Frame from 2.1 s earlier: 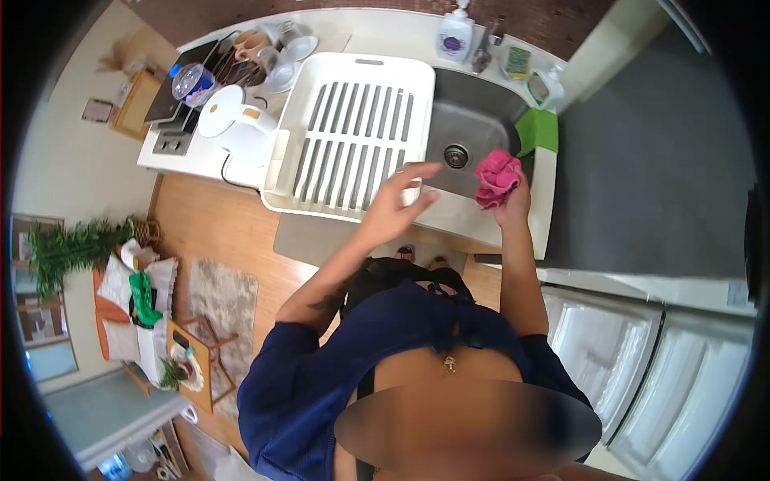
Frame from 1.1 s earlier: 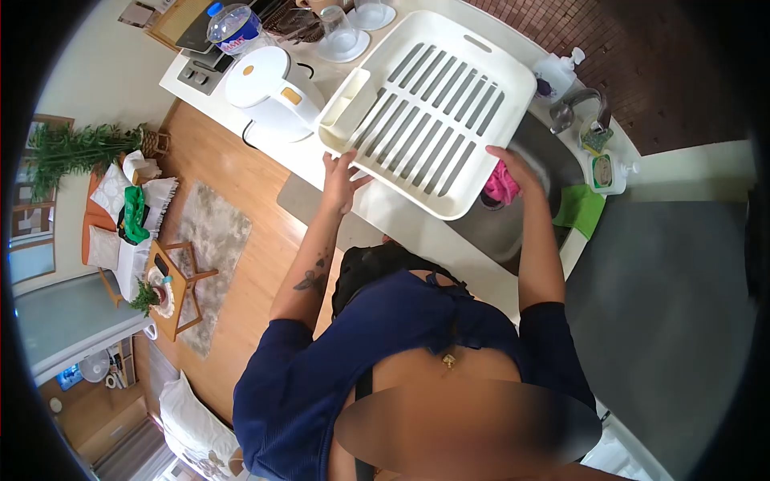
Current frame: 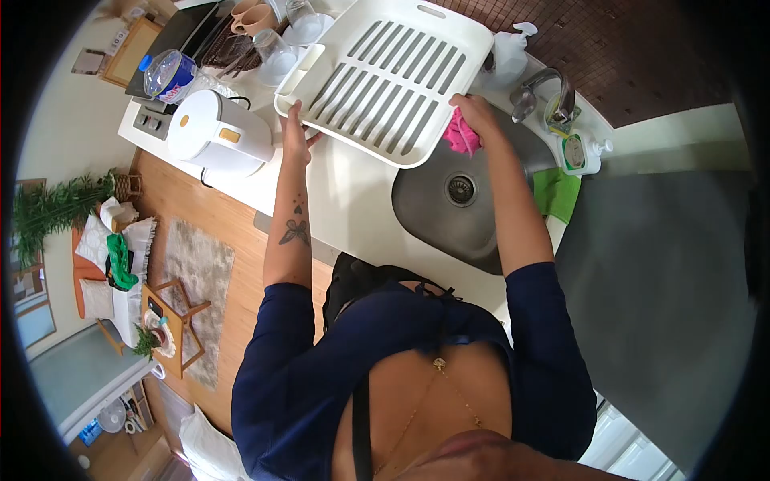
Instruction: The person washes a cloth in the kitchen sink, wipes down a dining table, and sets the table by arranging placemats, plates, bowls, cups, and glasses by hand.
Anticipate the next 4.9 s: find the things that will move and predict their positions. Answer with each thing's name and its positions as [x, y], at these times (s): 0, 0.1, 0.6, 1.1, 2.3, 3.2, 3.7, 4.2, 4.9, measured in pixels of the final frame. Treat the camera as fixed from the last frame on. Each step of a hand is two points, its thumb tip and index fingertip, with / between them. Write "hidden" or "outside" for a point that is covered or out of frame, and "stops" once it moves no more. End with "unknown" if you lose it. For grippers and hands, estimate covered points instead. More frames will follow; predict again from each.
pink cloth: [462, 133] [461, 131] [471, 138] [494, 165] [451, 193] [493, 153] [482, 144] [486, 157] [461, 154]
white dish rack: [387, 78] [386, 77] [381, 74] [382, 73] [367, 60] [383, 67] stops
left hand: [297, 103]/[293, 106] [295, 101]/[296, 104] [278, 109]/[295, 110] [327, 120]/[339, 113] [322, 111]/[338, 107] [365, 160]/[343, 136] [499, 151]/[492, 132] [490, 152]/[485, 141] [475, 126]/[482, 131]
right hand: [451, 100]/[450, 103] [451, 100]/[449, 103] [461, 96]/[453, 107] [504, 137]/[496, 132] [500, 182]/[495, 177] [502, 130]/[496, 133] [510, 132]/[511, 135] [530, 148]/[525, 152] [494, 150]/[497, 146]

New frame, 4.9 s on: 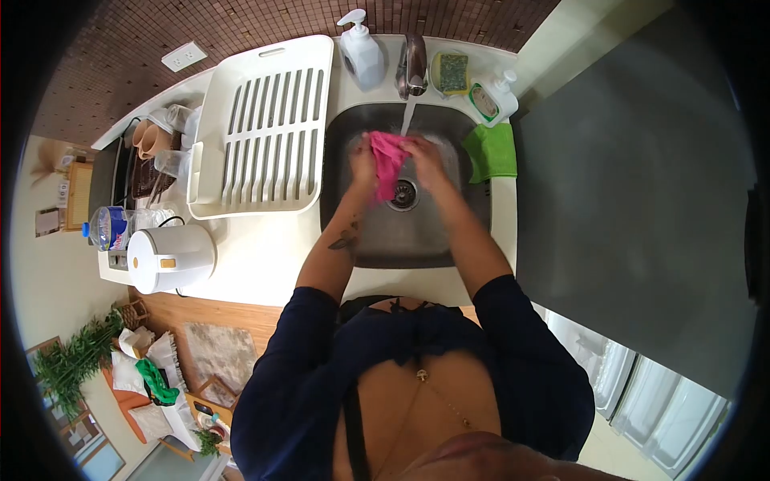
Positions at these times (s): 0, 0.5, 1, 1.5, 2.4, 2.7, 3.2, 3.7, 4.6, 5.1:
pink cloth: [387, 160] [396, 175] [391, 189] [399, 186] stops
pump bottle with green label: [492, 100] [492, 100] [492, 100] [492, 100] [492, 98] [519, 115] [510, 184] [511, 184] [514, 188] [521, 217]
yellow and green sponge: [451, 72] [451, 72] [451, 72] [451, 72] [451, 72] [451, 72] [458, 62] [490, 121] [478, 134] [500, 171]
green cloth: [491, 152] [491, 152] [491, 152] [491, 152] [491, 152] [491, 152] [491, 152] [491, 152] [500, 149] [513, 178]
left hand: [367, 136]/[377, 137] [400, 139]/[397, 138] [368, 46]/[362, 26] [371, 41]/[351, 24] [361, 65]/[350, 52] [440, 160]/[438, 150] [465, 80]/[457, 53] [485, 133]/[493, 111] [467, 129]/[483, 124] [500, 174]/[513, 157]
right hand: [394, 151]/[397, 143] [416, 134]/[413, 133] [394, 151]/[387, 147] [358, 115]/[355, 89] [499, 106]/[520, 95] [528, 126]/[540, 107] [524, 199]/[534, 178] [526, 198]/[535, 178] [525, 203]/[536, 182] [534, 230]/[543, 207]

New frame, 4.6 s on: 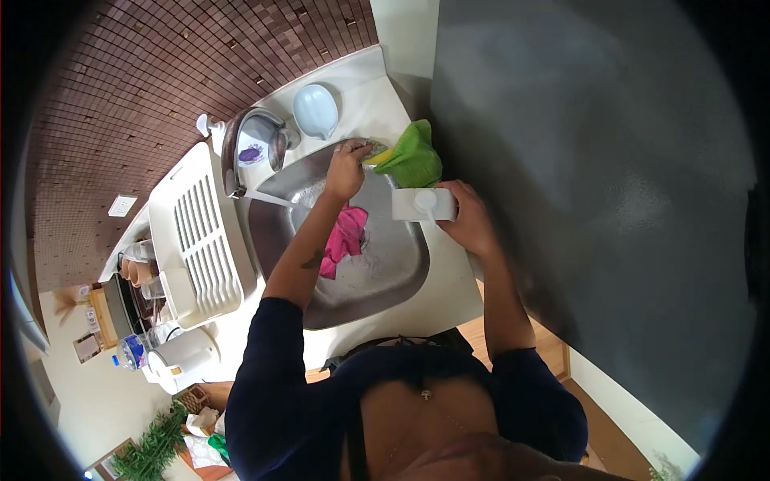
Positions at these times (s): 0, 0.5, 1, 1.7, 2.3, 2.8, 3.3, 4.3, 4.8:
pump bottle with green label: [423, 204] [434, 241] [433, 232] [431, 226] [429, 210] [363, 94] [347, 101] stops
yellow and green sponge: [377, 155] [417, 182] [350, 86] [351, 87] [399, 133] [321, 175] [291, 217] [309, 240] [306, 226]
green cloth: [411, 156] [438, 181] [425, 230] stops
left hand: [358, 159]/[373, 144] [416, 187]/[422, 162] [368, 93]/[342, 81] [368, 94]/[348, 79] [396, 137]/[404, 125] [299, 188]/[318, 177] [287, 228]/[291, 218] [304, 204]/[301, 199] [301, 217]/[303, 207]
right hand: [440, 219]/[441, 189] [454, 251]/[452, 221] [456, 248]/[455, 210] [451, 242]/[452, 208] [445, 231]/[462, 188] [376, 103]/[372, 73] [284, 221]/[284, 204] [305, 237]/[301, 222] [304, 232]/[308, 216]

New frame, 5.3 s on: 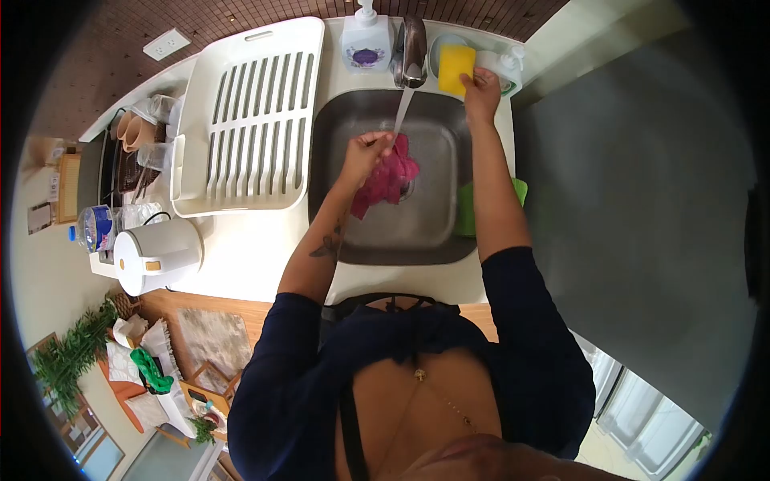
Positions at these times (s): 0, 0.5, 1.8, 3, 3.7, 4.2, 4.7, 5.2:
pink cloth: [387, 178] [386, 176] [475, 122] [478, 102] [387, 154] [395, 147] [406, 152] [416, 169]
left hand: [390, 135]/[393, 141] [379, 142]/[376, 139] [473, 97]/[480, 95] [470, 72]/[479, 73] [378, 154]/[387, 154] [381, 127]/[387, 124] [385, 169]/[379, 164] [398, 153]/[400, 151]
right hand: [462, 74]/[471, 71] [455, 69]/[461, 64] [507, 90]/[519, 70] [509, 54]/[502, 49] [382, 141]/[383, 143] [402, 137]/[401, 138] [405, 125]/[409, 122] [397, 131]/[399, 136]

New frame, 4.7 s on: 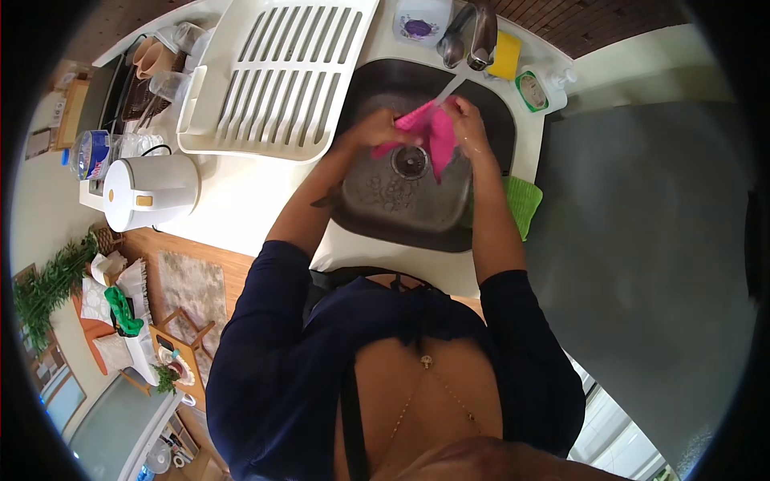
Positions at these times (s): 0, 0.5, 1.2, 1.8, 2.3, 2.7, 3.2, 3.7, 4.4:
pink cloth: [428, 132] [433, 149] [414, 123] [417, 137] [419, 136] [433, 136] [424, 141] [423, 153] [406, 140]
left hand: [411, 143]/[406, 137] [424, 130]/[426, 129] [390, 143]/[386, 144] [420, 122]/[426, 126] [413, 146]/[423, 138] [380, 136]/[382, 131] [395, 141]/[394, 128] [419, 131]/[419, 132] [411, 130]/[409, 129]
right hand: [443, 104]/[445, 103] [429, 109]/[430, 114] [440, 101]/[438, 99] [416, 119]/[415, 123] [422, 121]/[413, 120] [456, 124]/[452, 108] [444, 138]/[441, 119] [418, 117]/[420, 123] [405, 118]/[403, 120]

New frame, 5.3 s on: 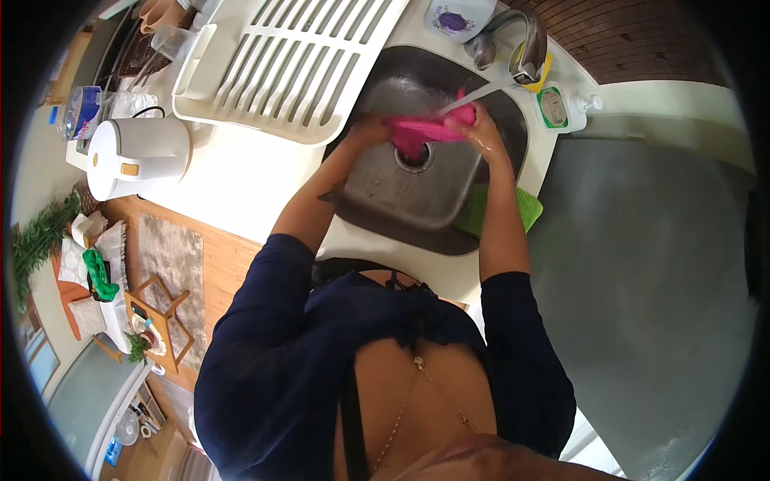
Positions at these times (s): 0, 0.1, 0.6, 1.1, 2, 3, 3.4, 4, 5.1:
pink cloth: [421, 131] [423, 130] [417, 144] [457, 151] [554, 126] [438, 154] [433, 138] [428, 129] [414, 127]
pump bottle with green label: [562, 108] [562, 108] [562, 108] [562, 108] [576, 101] [563, 109] stops
left hand: [399, 131]/[395, 123] [401, 114]/[405, 114] [427, 120]/[423, 121] [481, 141]/[477, 136] [555, 90]/[567, 94] [434, 123]/[429, 127] [452, 96]/[452, 111] [413, 109]/[425, 113] [387, 106]/[395, 104]
right hand: [461, 110]/[465, 102] [455, 125]/[462, 117] [428, 118]/[427, 123] [569, 125]/[566, 118] [600, 94]/[590, 87] [447, 108]/[445, 112] [459, 102]/[448, 96] [438, 116]/[434, 117] [449, 131]/[458, 124]

